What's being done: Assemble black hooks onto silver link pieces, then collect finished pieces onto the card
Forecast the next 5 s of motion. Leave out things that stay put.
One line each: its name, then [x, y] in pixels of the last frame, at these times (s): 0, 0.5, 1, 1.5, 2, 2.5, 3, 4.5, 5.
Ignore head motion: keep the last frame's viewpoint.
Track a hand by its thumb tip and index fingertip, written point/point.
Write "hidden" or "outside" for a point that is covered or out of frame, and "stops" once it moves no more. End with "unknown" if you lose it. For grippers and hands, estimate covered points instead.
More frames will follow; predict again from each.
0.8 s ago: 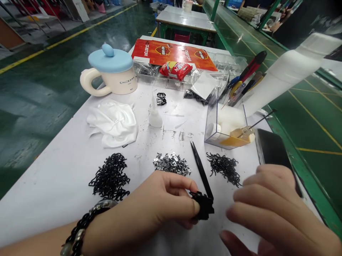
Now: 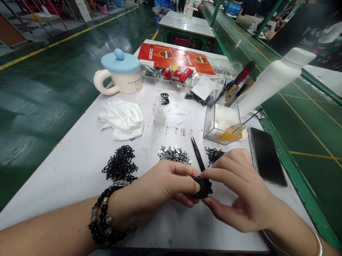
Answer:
black plastic assembly: [202, 187] [203, 186] [203, 185] [202, 183] [198, 173] [199, 174] [201, 176] [203, 179] hidden
left hand: [204, 191]/[210, 190] [208, 191]/[211, 191] [204, 188]/[209, 189] [204, 187]/[209, 188] [201, 175]/[209, 172] [202, 176]/[209, 171] [202, 178]/[211, 171] [205, 182]/[205, 179] [218, 208]/[219, 189]
right hand: [207, 195]/[202, 179] [206, 195]/[204, 177] [207, 193]/[204, 176] [207, 192]/[204, 175] [200, 187]/[197, 169] [202, 186]/[198, 170] [205, 184]/[201, 170] [207, 188]/[203, 172] unknown

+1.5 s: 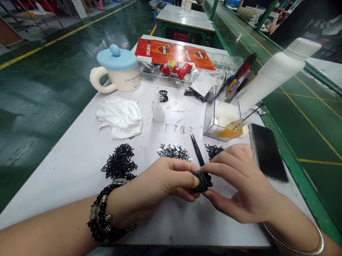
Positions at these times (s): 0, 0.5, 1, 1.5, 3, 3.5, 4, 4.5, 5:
black plastic assembly: [202, 181] [197, 171] [199, 171] [200, 174] [202, 177] hidden hidden hidden hidden
black and silver ornament piece: [164, 98] [164, 98] [164, 98] [164, 98] [164, 98] [164, 98] [164, 98] [168, 101] [193, 110]
left hand: [204, 184]/[208, 185] [201, 172]/[208, 170] [201, 173]/[209, 169] [202, 175]/[210, 169] [204, 179]/[205, 177] [217, 206]/[219, 186] [224, 255]/[220, 222] [222, 253]/[217, 221] [215, 221]/[211, 200]
right hand: [207, 190]/[203, 173] [200, 184]/[197, 166] [202, 184]/[197, 168] [205, 181]/[200, 168] [207, 185]/[202, 169] unknown

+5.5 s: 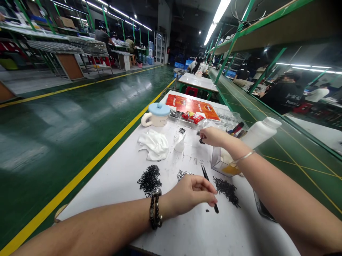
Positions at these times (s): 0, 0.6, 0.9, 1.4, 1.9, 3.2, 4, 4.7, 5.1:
black and silver ornament piece: [202, 141] [196, 161] [198, 164] [205, 177] [208, 183] [210, 191] [210, 191] [210, 192] [224, 229]
small translucent glue bottle: [180, 146] [180, 146] [180, 146] [180, 145] [254, 158] [252, 182] [253, 182] [255, 171] [184, 148]
left hand: [220, 199]/[215, 194] [203, 168]/[197, 153] [203, 169]/[198, 154] [209, 185]/[204, 169] [212, 189]/[207, 178] [216, 196]/[208, 185] [215, 196]/[208, 185] [216, 197]/[208, 187] [228, 245]/[225, 221]
right hand: [200, 140]/[202, 140] [202, 160]/[206, 164] [193, 145]/[197, 140] [177, 144]/[186, 144] [256, 155]/[251, 166] [249, 180]/[249, 182] [252, 180]/[253, 185] [256, 167]/[255, 170] [186, 151]/[189, 145]

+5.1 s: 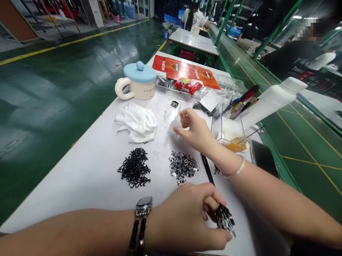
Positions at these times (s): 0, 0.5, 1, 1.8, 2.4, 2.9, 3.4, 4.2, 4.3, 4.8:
black and silver ornament piece: [225, 219] [227, 233] [225, 215] [218, 181] [217, 186] [210, 178] stops
left hand: [232, 243]/[226, 211] outside/[229, 225] [227, 230]/[225, 202] [228, 200]/[219, 173] [219, 198]/[215, 174] [208, 186]/[210, 168] stops
right hand: [179, 130]/[182, 121] [203, 161]/[200, 162] [210, 162]/[208, 164] [223, 164]/[220, 158] [227, 165]/[229, 161] [218, 176]/[216, 172] [215, 170]/[213, 169] [219, 177]/[219, 177] [220, 176]/[218, 176] [222, 177]/[220, 176]

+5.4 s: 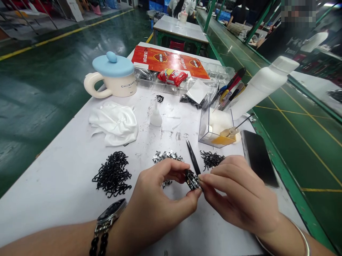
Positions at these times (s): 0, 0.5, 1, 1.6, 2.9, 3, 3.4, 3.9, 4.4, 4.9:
left hand: [193, 189]/[191, 172] [193, 190]/[194, 172] [196, 191]/[198, 171] [197, 191]/[201, 170] [206, 198]/[198, 174] [206, 198]/[198, 175] [207, 200]/[198, 176] [207, 199]/[199, 176] [207, 197]/[198, 178] [206, 195]/[195, 178]
right hand: [205, 183]/[201, 180] [208, 186]/[204, 188] [210, 186]/[208, 191] [210, 184]/[208, 188] [202, 182]/[203, 180] [202, 182]/[203, 180] [202, 183]/[202, 180] [203, 182]/[204, 181] [203, 181]/[204, 183] [200, 178]/[202, 185]

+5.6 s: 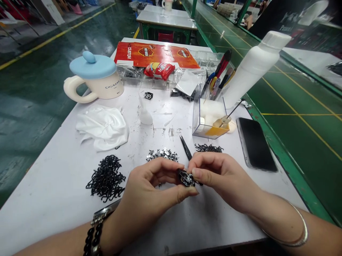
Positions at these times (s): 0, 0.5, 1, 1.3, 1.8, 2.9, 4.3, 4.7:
left hand: [196, 194]/[187, 174] [196, 193]/[189, 170] [195, 189]/[188, 170] [193, 190]/[187, 172] [190, 189]/[184, 173] [191, 188]/[193, 159] [189, 188]/[185, 177] [194, 190]/[182, 175]
right hand: [189, 173]/[191, 177] [193, 175]/[192, 178] [192, 176]/[194, 179] [192, 174]/[193, 178] [189, 173]/[192, 178] [197, 179]/[196, 180] [194, 182]/[195, 181] [193, 177]/[194, 177]

